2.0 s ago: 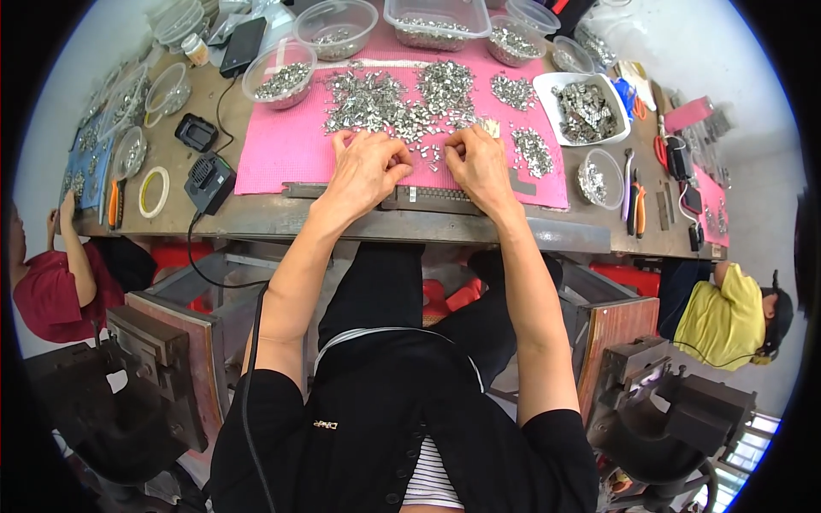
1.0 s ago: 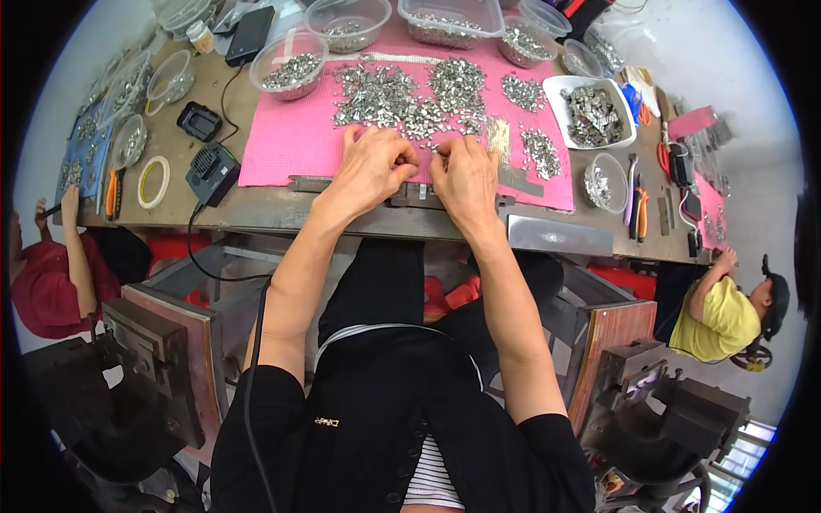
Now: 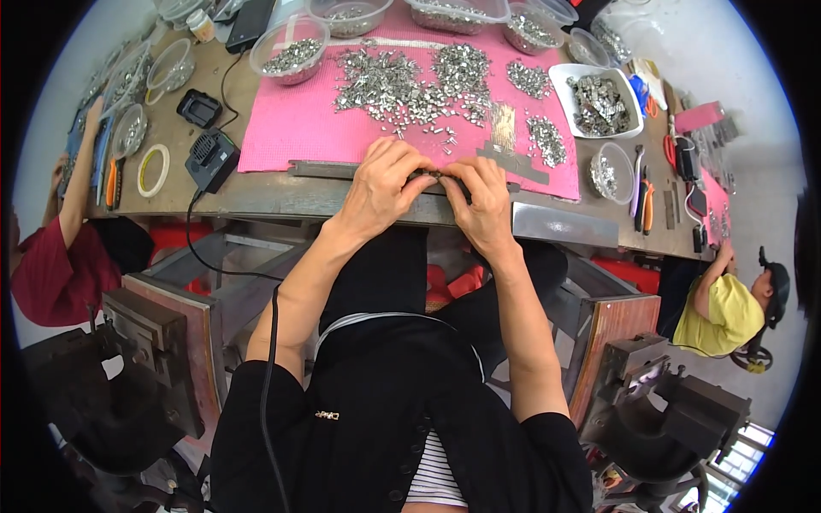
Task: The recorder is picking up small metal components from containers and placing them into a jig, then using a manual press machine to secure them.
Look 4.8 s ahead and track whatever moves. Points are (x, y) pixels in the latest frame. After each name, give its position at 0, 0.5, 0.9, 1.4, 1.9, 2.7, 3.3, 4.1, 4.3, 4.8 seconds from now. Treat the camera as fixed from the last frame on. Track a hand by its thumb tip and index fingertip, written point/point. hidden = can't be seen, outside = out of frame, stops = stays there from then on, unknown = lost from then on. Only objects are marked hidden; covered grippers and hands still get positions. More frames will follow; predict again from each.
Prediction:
left hand: (426, 179)/(426, 166) (442, 174)/(434, 158) (445, 115)/(443, 107) stops
right hand: (445, 180)/(448, 169) (469, 178)/(466, 165) (491, 143)/(488, 134) (490, 137)/(487, 128) (466, 119)/(469, 113) (468, 121)/(472, 118) (468, 124)/(473, 121) (473, 169)/(478, 161) (468, 180)/(472, 171) (471, 182)/(471, 171)

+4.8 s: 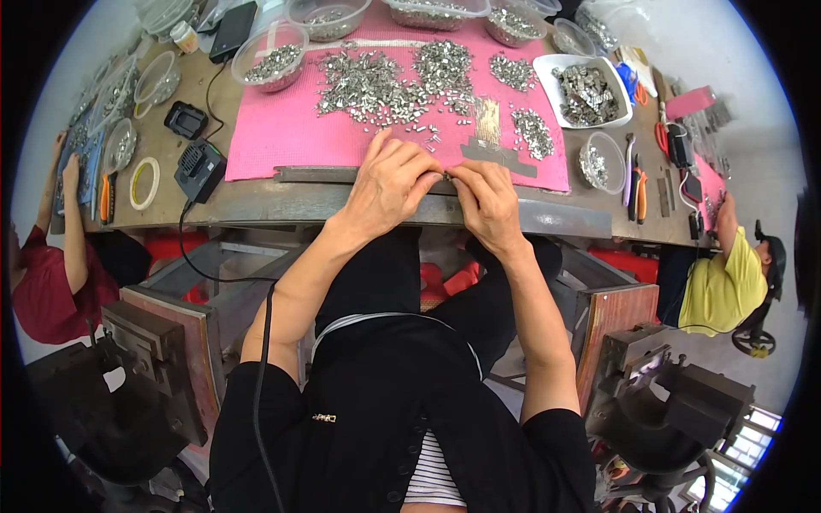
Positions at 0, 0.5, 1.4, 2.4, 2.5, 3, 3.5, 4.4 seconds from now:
left hand: (434, 178)/(433, 167) (442, 176)/(439, 168) (414, 151)/(422, 137) (425, 110)/(432, 105) (428, 110)/(435, 106) (433, 116)/(432, 111) (436, 115)/(434, 112) (443, 120)/(438, 117)
right hand: (457, 179)/(455, 168) (473, 136)/(471, 118) (476, 157)/(465, 141) (459, 146)/(465, 143) (459, 146)/(465, 143) (461, 146)/(466, 143) (473, 113)/(479, 111) (469, 119)/(474, 114)

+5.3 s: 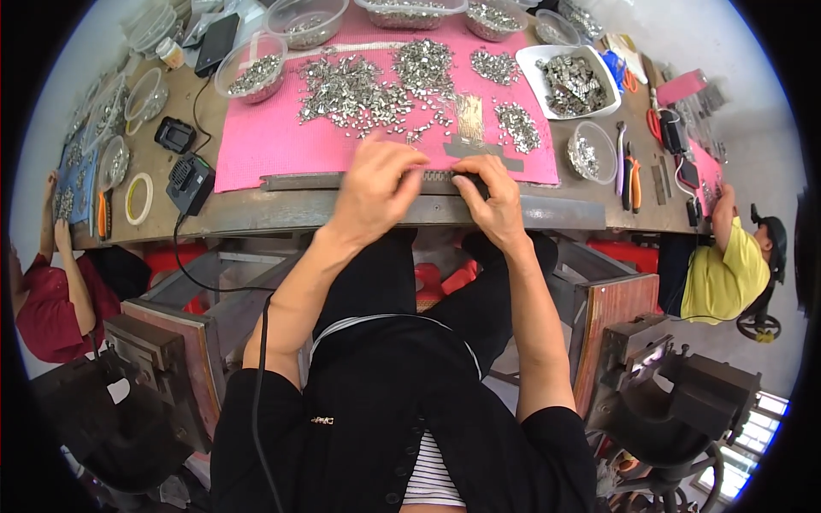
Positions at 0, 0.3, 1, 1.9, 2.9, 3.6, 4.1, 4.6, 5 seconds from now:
long gray metal slide bar: (316, 181) (312, 180) (446, 179) (386, 185) stops
left hand: (412, 173)/(414, 160) (289, 195)/(276, 167) (444, 192)/(444, 166) (368, 140)/(359, 138) (379, 147)/(377, 144) (375, 151)/(373, 147) (386, 183)/(384, 177) stops
right hand: (458, 178)/(459, 168) (473, 167)/(471, 161) (486, 182)/(490, 170) (416, 150)/(414, 146) (407, 184)/(409, 176) (414, 138)/(416, 130) (426, 148)/(429, 142) (424, 151)/(426, 145) (418, 173)/(420, 166)

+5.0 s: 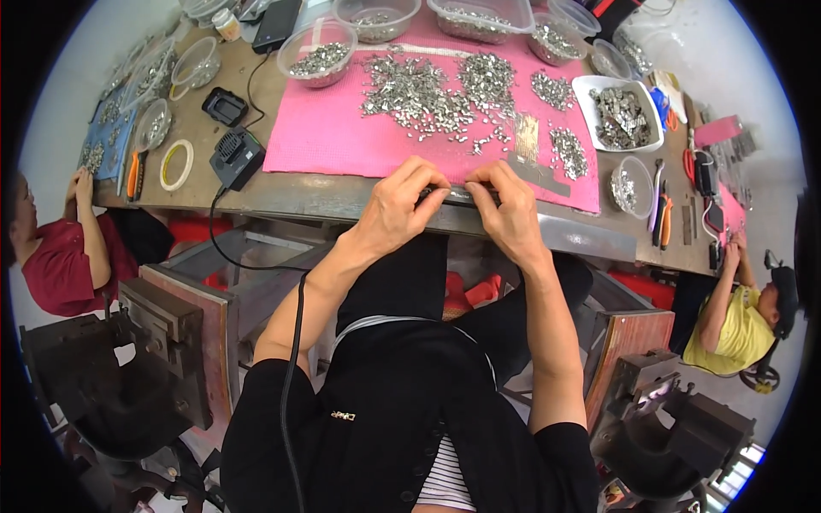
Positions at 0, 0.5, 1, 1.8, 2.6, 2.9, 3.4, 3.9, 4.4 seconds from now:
left hand: (441, 193)/(441, 184) (427, 166)/(424, 159) (404, 126)/(396, 121) (402, 138)/(391, 130) (405, 138)/(401, 130) (402, 141)/(400, 135) (461, 186)/(461, 182) (465, 195)/(465, 190) (426, 156)/(424, 137)
right hand: (471, 185)/(474, 178) (464, 196)/(464, 189) (482, 153)/(481, 146) (474, 163)/(476, 158) (470, 192)/(475, 190) (469, 189)/(474, 186) (476, 150)/(487, 149) (473, 152)/(483, 149) (483, 159)/(488, 160)

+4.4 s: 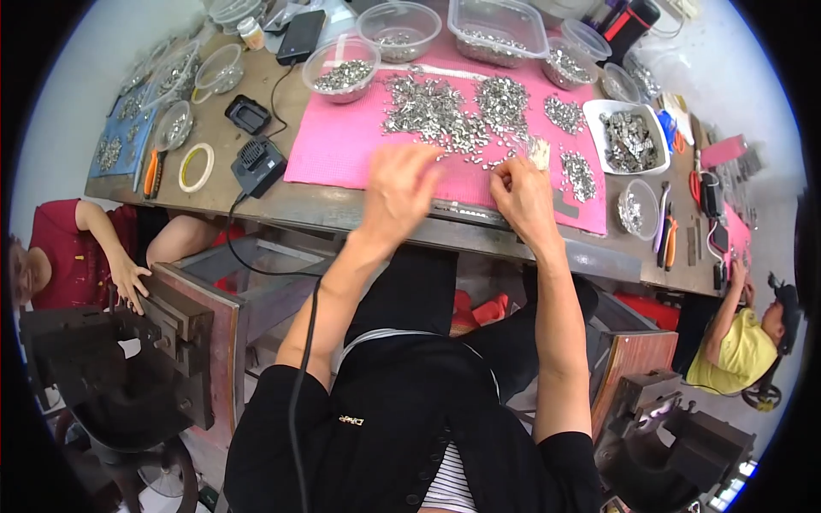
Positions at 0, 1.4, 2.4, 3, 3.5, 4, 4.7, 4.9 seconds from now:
left hand: (438, 172)/(437, 153) (440, 165)/(445, 155) (413, 153)/(422, 144) (419, 146)/(425, 133) (466, 214)/(463, 190) (464, 166)/(466, 156) (476, 143)/(474, 139) (401, 106)/(398, 104)
right hand: (493, 177)/(498, 178) (489, 211)/(492, 206) (441, 164)/(444, 159) (501, 210)/(508, 206) (493, 215)/(497, 209) (494, 225)/(495, 215) (525, 122)/(528, 112) (504, 109)/(514, 99)

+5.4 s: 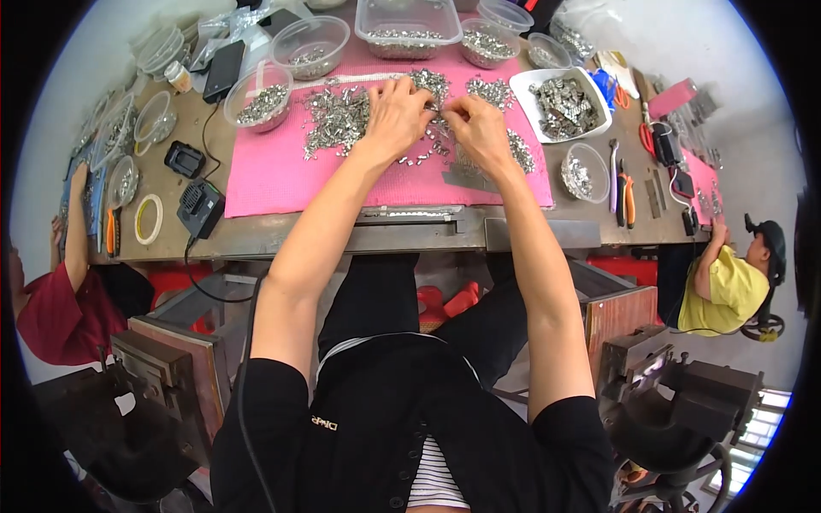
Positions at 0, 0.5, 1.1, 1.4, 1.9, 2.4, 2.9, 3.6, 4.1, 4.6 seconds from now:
left hand: (430, 111)/(431, 96) (423, 135)/(419, 132) (408, 169)/(402, 164) (408, 164)/(403, 158) (424, 205)/(424, 200) (425, 212)/(428, 206) (427, 216)/(426, 208) (423, 197)/(422, 190) (407, 176)/(411, 172) (409, 178)/(401, 172)
right hand: (447, 116)/(448, 112) (451, 179)/(451, 173) (452, 181)/(457, 177) (456, 177)/(467, 175) (458, 176)/(463, 169) (464, 198)/(466, 194) (450, 209)/(454, 204) (441, 211)/(448, 207) (441, 214)/(442, 209) (422, 171)/(431, 167)

